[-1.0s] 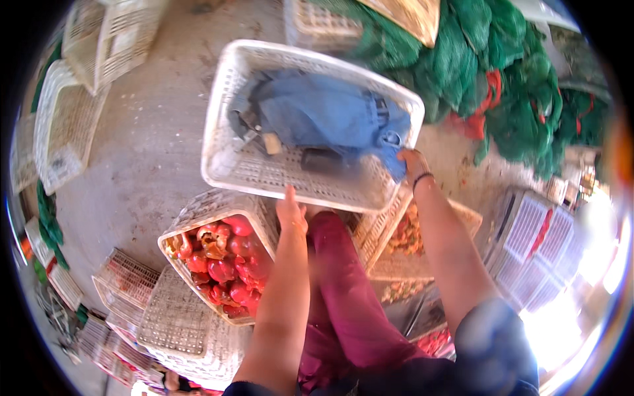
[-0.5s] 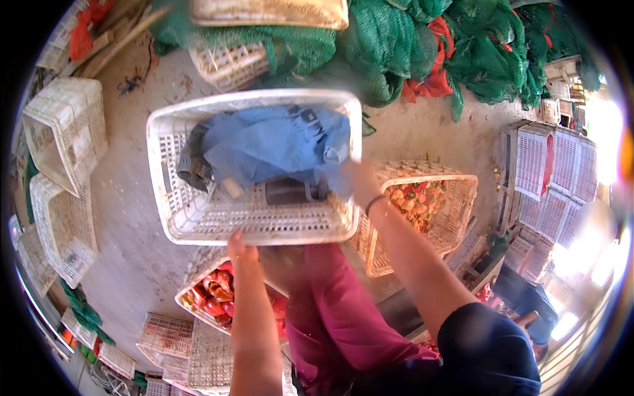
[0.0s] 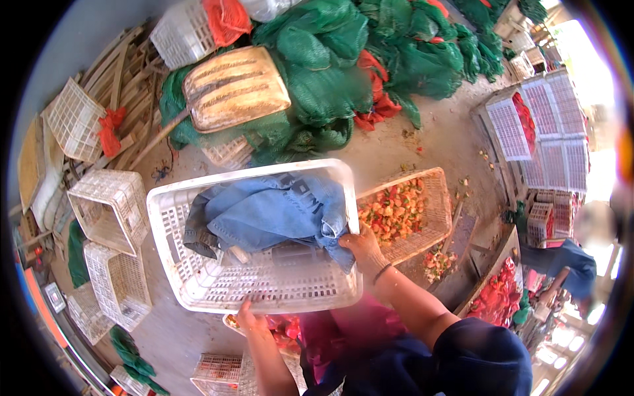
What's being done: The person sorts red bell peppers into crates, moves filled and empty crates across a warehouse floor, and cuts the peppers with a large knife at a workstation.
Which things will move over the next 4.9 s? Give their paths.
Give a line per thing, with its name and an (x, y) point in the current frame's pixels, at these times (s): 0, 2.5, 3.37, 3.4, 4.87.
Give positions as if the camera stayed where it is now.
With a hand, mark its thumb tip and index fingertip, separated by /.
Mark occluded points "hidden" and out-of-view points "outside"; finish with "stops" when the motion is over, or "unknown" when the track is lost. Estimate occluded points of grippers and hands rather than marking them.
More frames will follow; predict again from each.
white crate holding blue jeans: (256, 236) (203, 127) stops
white crate full of red peppers: (275, 335) (277, 310) (248, 274) (246, 272) (253, 335)
left hand: (249, 299)/(249, 292) (337, 321)/(341, 311) (270, 310)/(271, 307) (265, 308)/(267, 306) (408, 330)/(409, 326)
right hand: (341, 238)/(341, 227) (246, 282)/(241, 275) (280, 210)/(275, 203) (282, 208)/(278, 200) (267, 343)/(261, 342)

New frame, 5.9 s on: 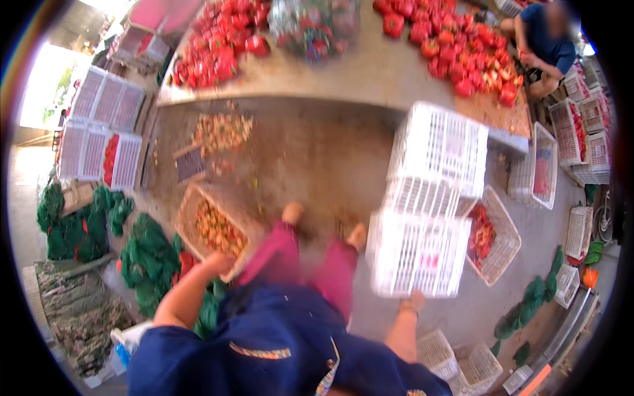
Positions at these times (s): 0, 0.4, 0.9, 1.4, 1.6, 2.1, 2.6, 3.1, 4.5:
empty white plastic crate: (421, 254) (434, 314) (366, 282) (297, 211) (292, 188) (300, 169) stops
empty white plastic crate: (441, 148) (441, 148) (441, 148) (441, 148) (441, 148) (441, 148) (441, 148) (440, 142) (538, 297)
empty white plastic crate: (421, 198) (421, 198) (421, 198) (421, 198) (421, 198) (421, 198) (421, 198) (409, 211) (505, 364)
left hand: (231, 268)/(233, 265) (247, 223)/(246, 224) (284, 205)/(312, 204) (235, 175)/(245, 179) (275, 165)/(277, 166) (262, 239)/(260, 241) (304, 201)/(305, 202) (439, 181)/(448, 168) (536, 339)/(540, 336)
right hand: (405, 296)/(410, 292) (411, 326)/(420, 319) (324, 394)/(365, 361) (333, 250)/(338, 231) (343, 222)/(352, 210) (322, 276)/(322, 272) (356, 277)/(356, 272) (384, 259)/(391, 254) (497, 383)/(490, 389)

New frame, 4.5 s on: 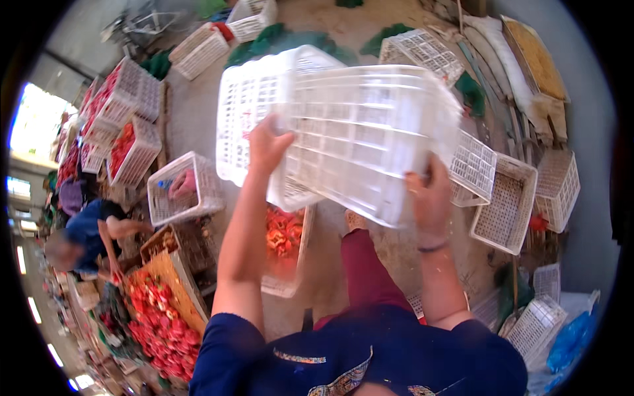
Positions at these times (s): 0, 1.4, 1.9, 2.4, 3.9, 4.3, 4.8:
empty white plastic crate: (263, 119) (216, 94) stops
empty white plastic crate: (371, 139) (251, 114) stops
worn off-white empty crate: (421, 56) (421, 56) (407, 78) (300, 51) (270, 42) stops
empty white slotted crate: (473, 168) (473, 168) (457, 146) (361, 123) (313, 130) stops
dirty beige empty crate: (505, 203) (505, 203) (505, 203) (505, 203) (435, 128) (383, 99) (383, 99)
left hand: (290, 134)/(284, 121) (401, 105)/(397, 105) (384, 75)/(383, 75) (274, 34)/(270, 33) (385, 278)/(382, 276) (380, 344)/(379, 341) (396, 358)/(395, 354)
right hand: (410, 176)/(428, 156) (465, 211)/(461, 209) (460, 189)/(460, 187) (374, 142)/(371, 139) (467, 182)/(466, 182) (450, 229)/(453, 230) (426, 195)/(428, 194)

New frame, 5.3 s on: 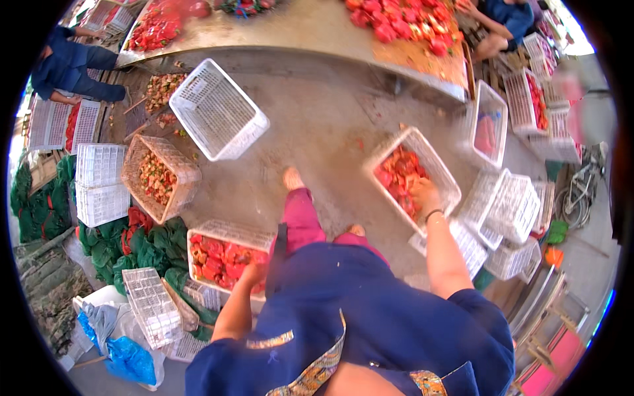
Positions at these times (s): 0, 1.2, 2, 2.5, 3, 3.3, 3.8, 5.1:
empty white plastic crate: (218, 111) (223, 96) (255, 94) (247, 110) stops
left hand: (258, 268)/(257, 268) (226, 213)/(231, 211) (153, 193)/(157, 195) (143, 173)/(147, 174) (136, 176)/(140, 176) (132, 150)/(134, 148) (126, 81)/(130, 80) outside
right hand: (414, 188)/(414, 190) (264, 135)/(265, 135) (258, 148)/(262, 151) (268, 172)/(273, 166) (231, 90)/(238, 91) (213, 43)/(219, 43) (153, 28)/(155, 28) (160, 3)/(168, 1)

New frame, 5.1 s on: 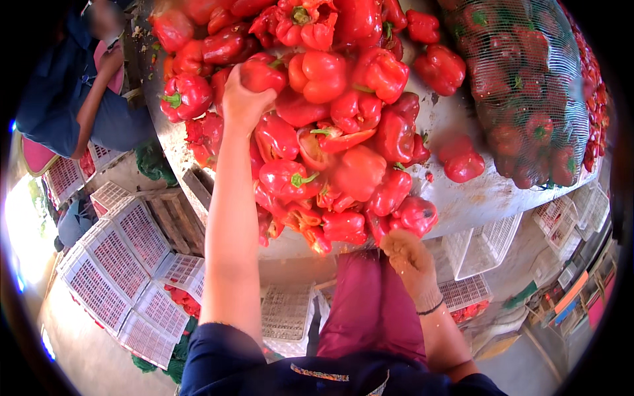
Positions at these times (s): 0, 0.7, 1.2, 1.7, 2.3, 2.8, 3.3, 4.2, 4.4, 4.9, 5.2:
cleaver with wooden handle: (196, 186) (196, 186) (204, 190) (199, 232) (499, 232) (443, 220) (452, 228) (469, 225) (463, 223) (452, 195) (440, 207)
red bell pepper: (261, 75) (367, 237) (438, 185) (441, 165) (441, 180) stops
large red bell pepper: (414, 216) (414, 216) (414, 216) (414, 216) (414, 216) (417, 205) (421, 205) (435, 205) (437, 204) (433, 210) (425, 226)
left hand: (273, 91)/(250, 62) (351, 245)/(350, 223) (228, 221)/(217, 225) (215, 256)/(218, 255) (446, 284)/(454, 270) (418, 216)/(402, 198) (407, 214)/(401, 200) (436, 219)/(414, 203) (435, 218)/(417, 201) (437, 224)/(417, 207) (429, 241)/(406, 219)
right hand: (391, 260)/(394, 233) (382, 253)/(371, 197) (459, 186)/(447, 176) (452, 175)/(453, 156) (475, 257)/(473, 249) (441, 256)/(442, 240) (450, 244)/(454, 231) (458, 261)/(463, 246) (465, 264)/(467, 248) (457, 238)/(459, 230) (447, 238)/(450, 227)

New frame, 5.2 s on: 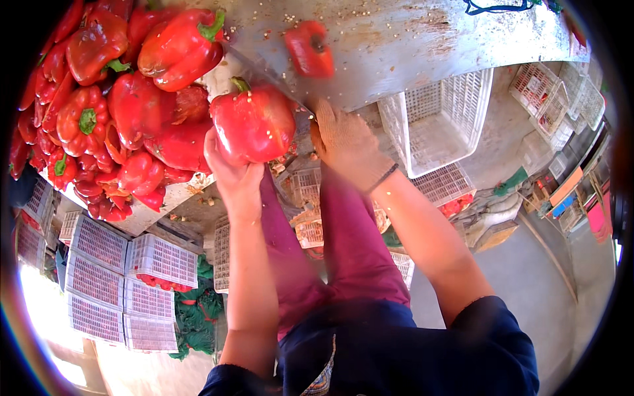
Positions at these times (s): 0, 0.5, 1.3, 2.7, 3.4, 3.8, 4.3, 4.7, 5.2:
cleaver with wooden handle: (269, 79) (364, 56) (334, 103) (216, 114) (234, 84) (285, 87) (386, 49) (234, 59) (260, 93)
red bell pepper: (181, 48) (181, 48) (181, 48) (181, 48) (181, 48) (181, 48) (199, 23) (202, 51) (235, 84)
large red bell pepper: (253, 124) (261, 127) (222, 151) (251, 93) (251, 95) (261, 92) (301, 25) stops
left hand: (265, 149)/(217, 126) (272, 131)/(214, 108) (207, 183)/(186, 157) (240, 102)/(208, 100) (239, 115)/(211, 107) (248, 114)/(227, 93) (204, 45)/(175, 1) (205, 65)/(164, 47) (213, 108)/(196, 90)
right hand: (319, 129)/(317, 108) (376, 117)/(383, 85) (353, 166)/(350, 140) (292, 172)/(302, 156) (295, 116)/(298, 103) (347, 120)/(347, 104) (372, 121)/(382, 104) (286, 146)/(296, 121) (302, 173)/(310, 151)

